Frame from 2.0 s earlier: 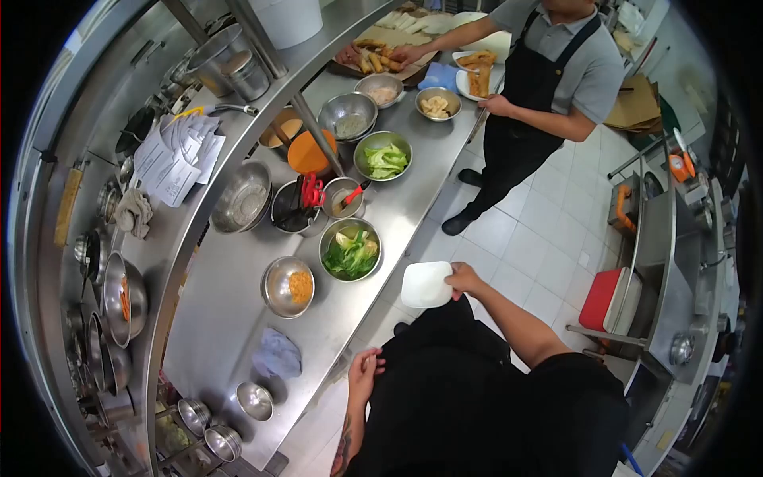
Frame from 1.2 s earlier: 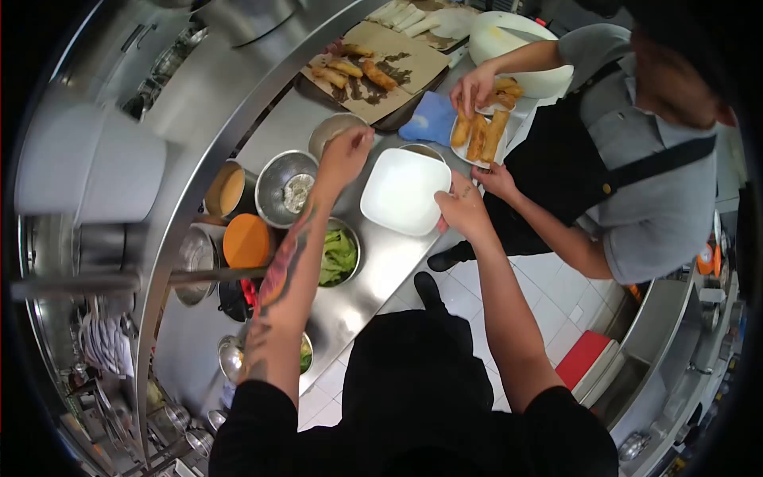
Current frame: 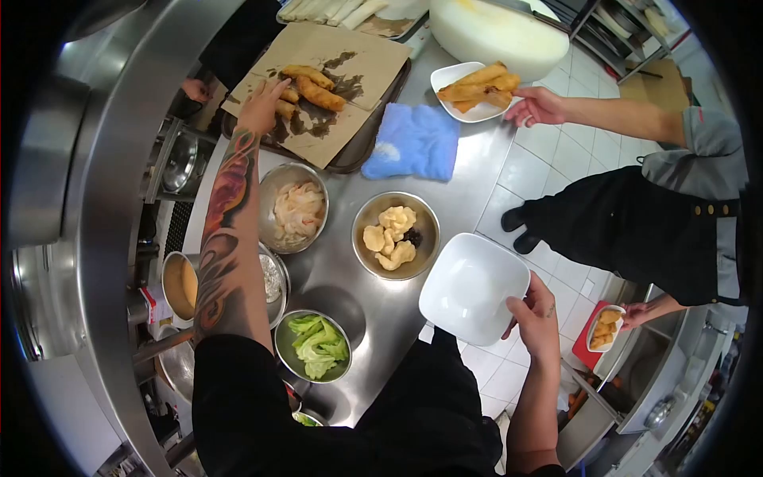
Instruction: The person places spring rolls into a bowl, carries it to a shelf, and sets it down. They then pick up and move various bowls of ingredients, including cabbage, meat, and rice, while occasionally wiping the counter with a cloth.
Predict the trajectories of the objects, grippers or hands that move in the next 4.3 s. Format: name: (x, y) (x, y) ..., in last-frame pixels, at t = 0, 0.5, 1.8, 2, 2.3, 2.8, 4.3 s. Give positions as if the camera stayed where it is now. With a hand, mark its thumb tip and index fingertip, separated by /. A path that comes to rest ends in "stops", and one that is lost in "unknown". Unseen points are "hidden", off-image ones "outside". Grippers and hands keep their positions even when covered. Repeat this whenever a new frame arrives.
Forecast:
white square bowl: (475, 289) (464, 189) (468, 102) (467, 104) (498, 184) (434, 451) outside
pair of fried spring rolls: (286, 101) (277, 92) (455, 93) (454, 92) (478, 170) (419, 456) outside
single fried spring roll: (308, 75) (308, 75) (363, 39) (466, 92) (486, 209) (442, 457) outside
left hand: (270, 103)/(286, 83) (274, 105)/(271, 81) (370, 49)/(359, 40) (446, 93)/(454, 70) (499, 267)/(451, 251) (451, 474)/outside outside
right hand: (513, 297)/(508, 271) (503, 206)/(496, 186) (498, 102)/(484, 89) (497, 101)/(480, 89) (533, 169)/(511, 152) (442, 422)/(418, 421) outside

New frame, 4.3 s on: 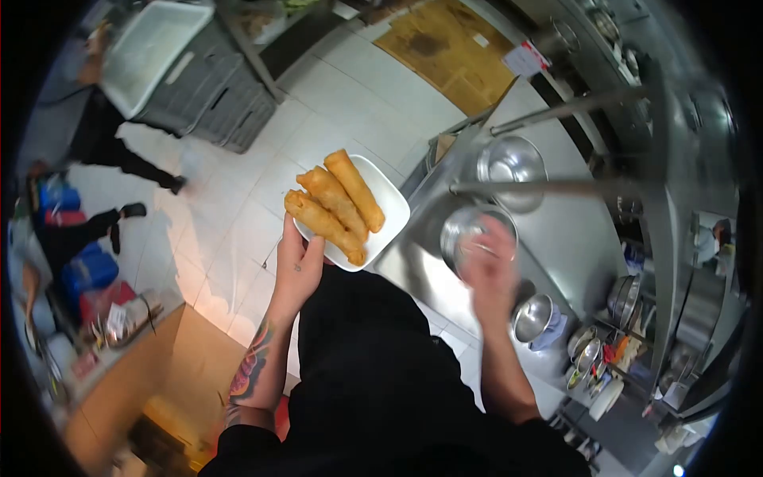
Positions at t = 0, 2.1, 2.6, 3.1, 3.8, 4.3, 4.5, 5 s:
small steel bowl for chopped cabbage: (533, 318) (533, 318) (533, 318) (533, 318) (544, 371) (553, 411) (550, 404) (554, 387)
left hand: (318, 232)/(309, 200) (407, 171)/(417, 163) (242, 332)/(243, 322) (520, 319)/(520, 293) (532, 375)/(531, 372) (546, 410)/(545, 407) (541, 407)/(540, 404) (548, 390)/(546, 391)
right hand: (471, 252)/(489, 220) (508, 205)/(523, 198) outside (386, 448)/(384, 445) (488, 434)/(483, 434) (545, 408)/(544, 404) (557, 388)/(558, 385) (570, 366)/(574, 360)

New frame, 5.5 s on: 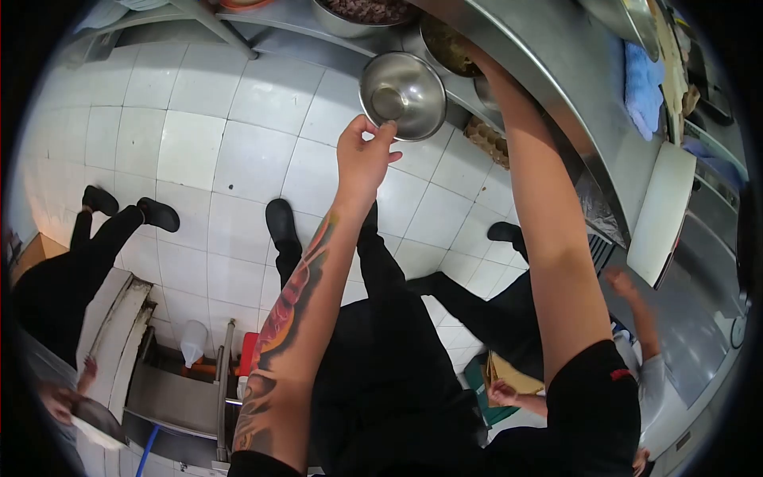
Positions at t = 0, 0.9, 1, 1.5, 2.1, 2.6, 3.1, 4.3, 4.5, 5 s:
small steel bowl for chopped cabbage: (403, 97) (420, 108) (423, 109) (422, 111) (467, 123) (463, 117) (456, 126) (437, 172) (386, 170) (500, 89)
bright blue cloth: (643, 89) (643, 89) (643, 89) (643, 89) (643, 89) (643, 89) (643, 89) (640, 60) (629, 58) (644, 83)
left hand: (393, 121)/(388, 130) (405, 136)/(399, 144) (406, 136)/(400, 144) (406, 138)/(400, 144) (453, 146)/(442, 153) (451, 142)/(440, 150) (439, 151)/(431, 158) (391, 200)/(400, 192) (351, 211)/(351, 194) (460, 229)/(436, 186)
right hand: (452, 13)/outside (458, 37)/(463, 27) (439, 24)/(444, 14) (479, 68)/(483, 59) (505, 66)/(513, 61) (527, 76)/(538, 72) (481, 125)/(481, 115) (651, 74)/(655, 60) (640, 63)/(644, 60) (656, 107)/(659, 87)

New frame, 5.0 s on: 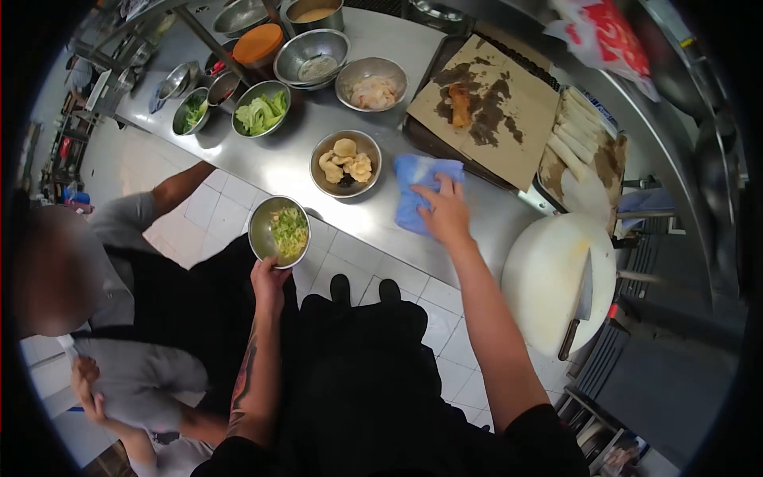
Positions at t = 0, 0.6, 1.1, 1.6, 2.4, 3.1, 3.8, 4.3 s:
small steel bowl for chopped cabbage: (279, 231) (284, 205) (280, 173) (280, 173) (280, 173) (280, 173) (164, 123) (153, 130)
bright blue cloth: (427, 191) (436, 233) (430, 231) (434, 219) (426, 213) (420, 202) stops
steel bowl of orange bits: (179, 80) (179, 80) (179, 80) (179, 80) (179, 80) (179, 80) (173, 79) (143, 107)
left hand: (274, 254)/(277, 249) (283, 228)/(287, 225) (276, 232)/(286, 233) (274, 302)/(272, 302) (236, 253)/(237, 255) (185, 206)/(191, 210) (163, 85)/(160, 89) (138, 110)/(137, 111)
right hand: (426, 202)/(423, 188) (436, 235)/(440, 227) (430, 226)/(440, 224) (430, 223)/(437, 213) (432, 224)/(429, 207) (278, 209)/(288, 215) (167, 134)/(169, 135) (159, 132)/(161, 137)

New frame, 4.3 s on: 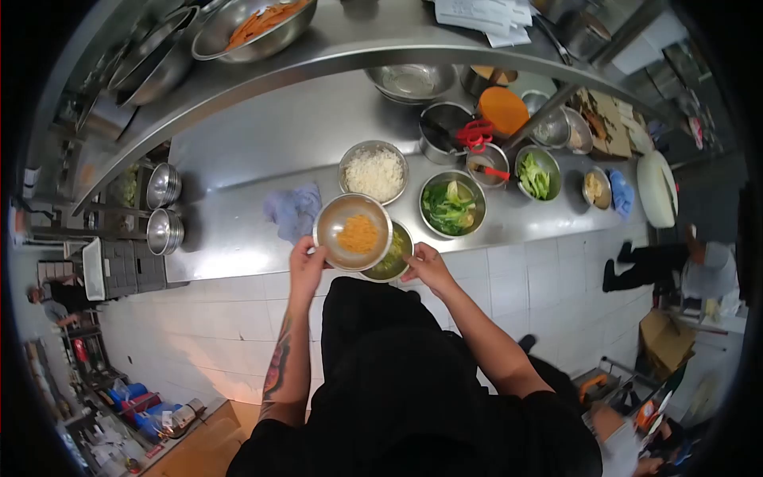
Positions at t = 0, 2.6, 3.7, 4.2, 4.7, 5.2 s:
small steel bowl for chopped cabbage: (390, 254) (363, 244) (324, 235) (314, 223) (306, 127) (297, 116)
steel bowl of orange bits: (353, 231) (366, 233) (319, 227) (308, 218) (299, 123) (290, 114)
steel bowl of rice: (373, 173) (373, 173) (370, 168) (395, 204) (359, 179) (357, 156)

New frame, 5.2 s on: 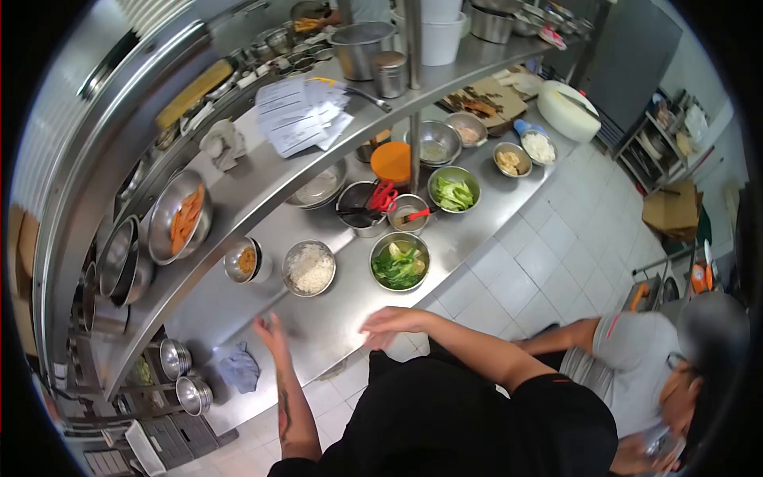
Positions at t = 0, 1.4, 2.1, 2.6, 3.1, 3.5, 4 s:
small empty steel bowl: (193, 395) (193, 395) (193, 395) (193, 395) (181, 401) (190, 416) (377, 337)
left hand: (274, 312)/(258, 314) (307, 402)/(305, 401) (247, 365)/(247, 364) (183, 385)/(188, 390) (169, 408)/(165, 406) (205, 423)/(200, 425) (379, 365)/(380, 365)
right hand: (368, 322)/(362, 326) (472, 314)/(470, 317) (489, 336)/(487, 336) (491, 352)/(492, 351) (479, 340)/(479, 341) (507, 309)/(507, 313) (550, 249)/(548, 251)

